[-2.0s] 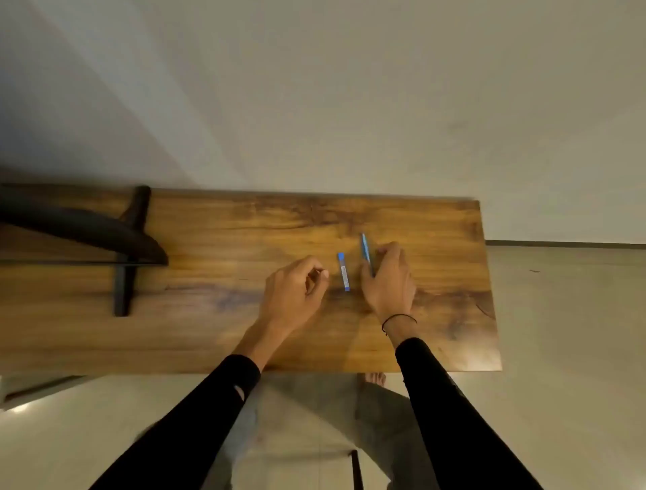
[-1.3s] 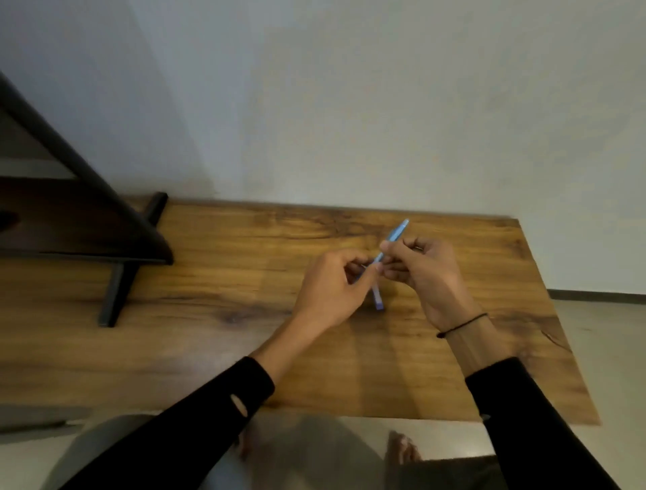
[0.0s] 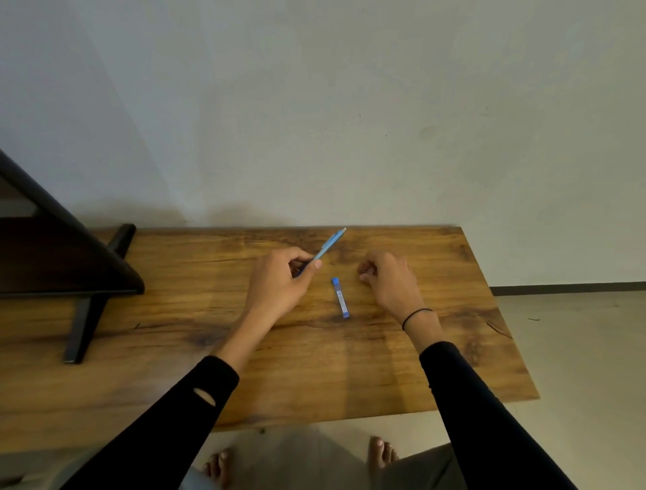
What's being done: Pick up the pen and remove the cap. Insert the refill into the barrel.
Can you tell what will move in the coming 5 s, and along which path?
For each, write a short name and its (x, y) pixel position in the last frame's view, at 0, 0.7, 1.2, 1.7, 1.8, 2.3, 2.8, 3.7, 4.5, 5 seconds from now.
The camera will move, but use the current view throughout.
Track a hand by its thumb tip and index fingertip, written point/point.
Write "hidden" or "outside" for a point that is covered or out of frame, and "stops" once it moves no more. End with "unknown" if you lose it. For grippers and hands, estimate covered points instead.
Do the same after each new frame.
blue mechanical pen: (319, 256) (325, 266) (318, 263) (306, 278) (307, 277) (323, 269) stops
clear refill tube: (341, 300) (341, 300) (341, 300) (341, 300) (341, 300) (333, 277) (322, 289) (310, 271) (336, 262) (337, 260)
blue refill tube cap: (335, 281) (335, 281) (335, 281) (335, 281) (335, 281) (331, 256) (335, 272) (346, 292) hidden hidden
translucent pen end cap: (362, 256) (363, 272) stops
tiny white eraser plug: (344, 229) (358, 247) hidden hidden hidden hidden hidden hidden hidden hidden
left hand: (317, 260)/(316, 258) (322, 271)/(323, 263) (317, 264)/(314, 259) (309, 276)/(306, 264) (309, 276)/(306, 268) (321, 259)/(322, 268) (325, 282)/(333, 280) (317, 266)/(326, 266) (343, 266)/(354, 253) (344, 265)/(354, 255)
right hand: (364, 273)/(360, 272) (361, 244)/(361, 247) (378, 269)/(387, 274) (365, 259)/(372, 264) (348, 269)/(357, 273) (332, 268)/(339, 283) (341, 265)/(342, 267) (350, 288)/(352, 291) (413, 218)/(348, 207) (419, 216)/(353, 206)

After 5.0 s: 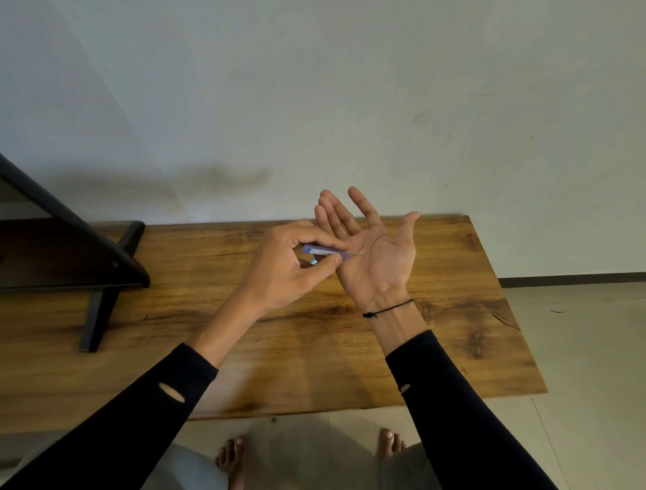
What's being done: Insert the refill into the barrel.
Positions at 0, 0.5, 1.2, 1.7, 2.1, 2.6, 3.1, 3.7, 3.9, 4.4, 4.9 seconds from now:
blue mechanical pen: (313, 262) (313, 262) (313, 262) (313, 262) (313, 262) (313, 262) (313, 262) (314, 240) (312, 237) (309, 236) (304, 238)
clear refill tube: (326, 252) (325, 288) (324, 303) stops
left hand: (336, 257)/(345, 246) (336, 287)/(340, 281) (338, 248)/(336, 238) (345, 259)/(342, 259) (342, 254)/(336, 256) (318, 234)/(316, 235) (324, 265)/(312, 251) (315, 242)/(315, 239) (313, 240)/(313, 235) stops
right hand: (412, 205)/(347, 198) (430, 200)/(364, 191) (424, 199)/(363, 193) (414, 202)/(358, 195) (410, 202)/(354, 193) (322, 236)/(322, 237) (349, 229)/(352, 230) (360, 213)/(361, 215) (357, 208)/(357, 208) (348, 213)/(347, 212) (336, 224)/(337, 216)

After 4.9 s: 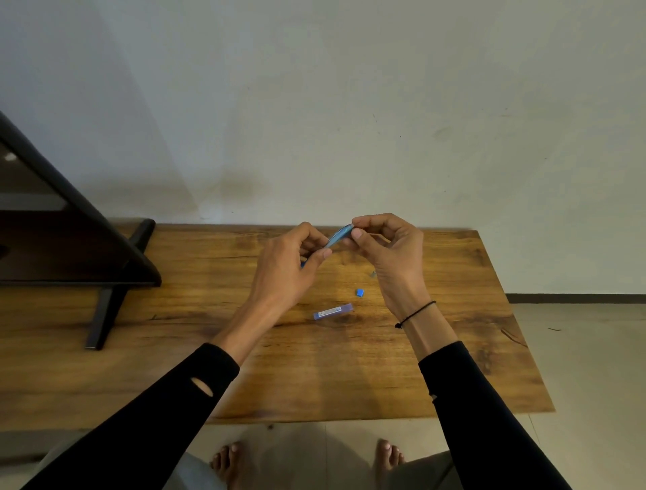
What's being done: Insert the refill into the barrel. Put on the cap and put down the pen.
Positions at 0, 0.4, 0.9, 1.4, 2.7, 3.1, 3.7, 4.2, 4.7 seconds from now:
blue mechanical pen: (327, 247) (322, 242) (320, 243) (330, 250) (307, 218) (307, 218) (326, 237) (330, 232) (346, 193)
translucent pen end cap: (373, 274) (373, 274) (373, 274) (373, 274) (373, 274) (373, 255) (371, 217) (376, 213) (382, 163)
tiny white eraser plug: hidden (391, 283) (387, 284) (374, 229) (329, 183) (330, 183) (365, 217) hidden hidden
left hand: (329, 250)/(326, 241) (322, 247)/(322, 241) (326, 249)/(324, 241) (334, 256)/(333, 249) (317, 223)/(315, 220) (318, 223)/(316, 218) (336, 241)/(334, 236) (334, 236)/(333, 229) (351, 211)/(345, 204)
right hand: (353, 233)/(355, 225) (406, 262)/(393, 253) (391, 283)/(390, 283) (379, 231)/(378, 228) (384, 255)/(378, 231) (383, 277)/(375, 275) (371, 221)/(370, 215) (373, 219)/(369, 214) (363, 183)/(350, 185)

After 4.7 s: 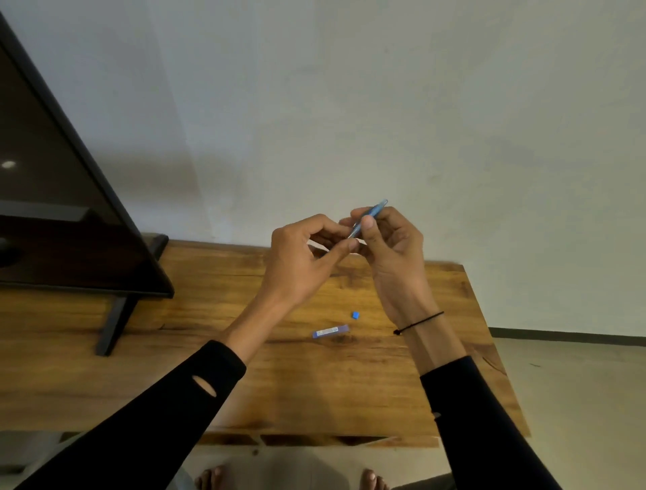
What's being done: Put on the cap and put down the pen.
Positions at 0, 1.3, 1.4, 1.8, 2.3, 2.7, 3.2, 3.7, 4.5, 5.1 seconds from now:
blue mechanical pen: (359, 226) (427, 211) (423, 213) (417, 216) (413, 223) (402, 226) (376, 273) (371, 302) (364, 333) (364, 333)
clear refill tube: (330, 331) (330, 331) (330, 331) (330, 331) (330, 331) (330, 331) (330, 331) (330, 331) (335, 323) (335, 315)
translucent pen end cap: (384, 203) (492, 173) (488, 174) (483, 174) (473, 178) (438, 168) (391, 200) (374, 264) hidden hidden
left hand: (355, 240)/(351, 234) (284, 196)/(299, 206) (289, 198)/(300, 208) (296, 204)/(306, 211) (302, 209)/(310, 215) (307, 214)/(314, 220) (377, 269)/(375, 267) (352, 319)/(343, 313) (339, 319)/(327, 323) (340, 310)/(326, 315)
right hand: (367, 218)/(355, 219) (492, 158)/(469, 206) (488, 158)/(467, 206) (482, 160)/(462, 207) (471, 164)/(454, 207) (438, 162)/(420, 165) (389, 211)/(377, 214) (371, 284)/(380, 281) (355, 307)/(355, 297) (357, 309)/(350, 305)

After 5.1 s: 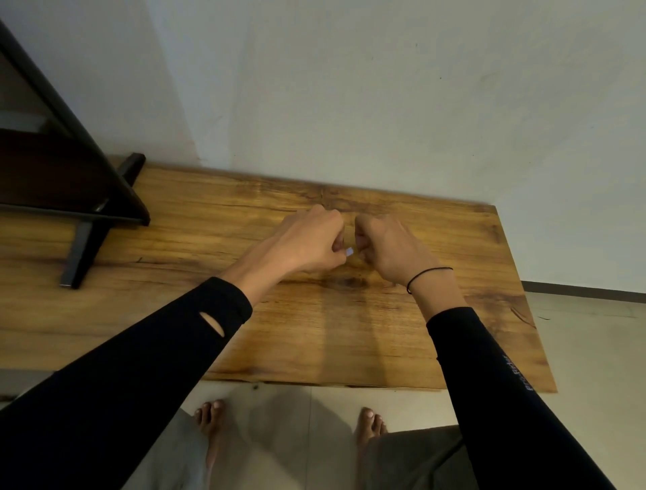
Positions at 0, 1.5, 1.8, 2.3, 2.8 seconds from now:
clear refill tube: (345, 254) (348, 245) (349, 220) (353, 221) (354, 243)
blue refill tube cap: hidden (365, 229) (355, 196) (359, 200) (356, 218)
left hand: (350, 249)/(334, 254) (354, 232)/(349, 237) (350, 203)/(344, 212) (358, 209)/(354, 218) (370, 233)/(345, 240)
right hand: (371, 249)/(362, 244) (366, 231)/(371, 217) (336, 251)/(345, 182) (338, 248)/(353, 178) (348, 262)/(356, 199)

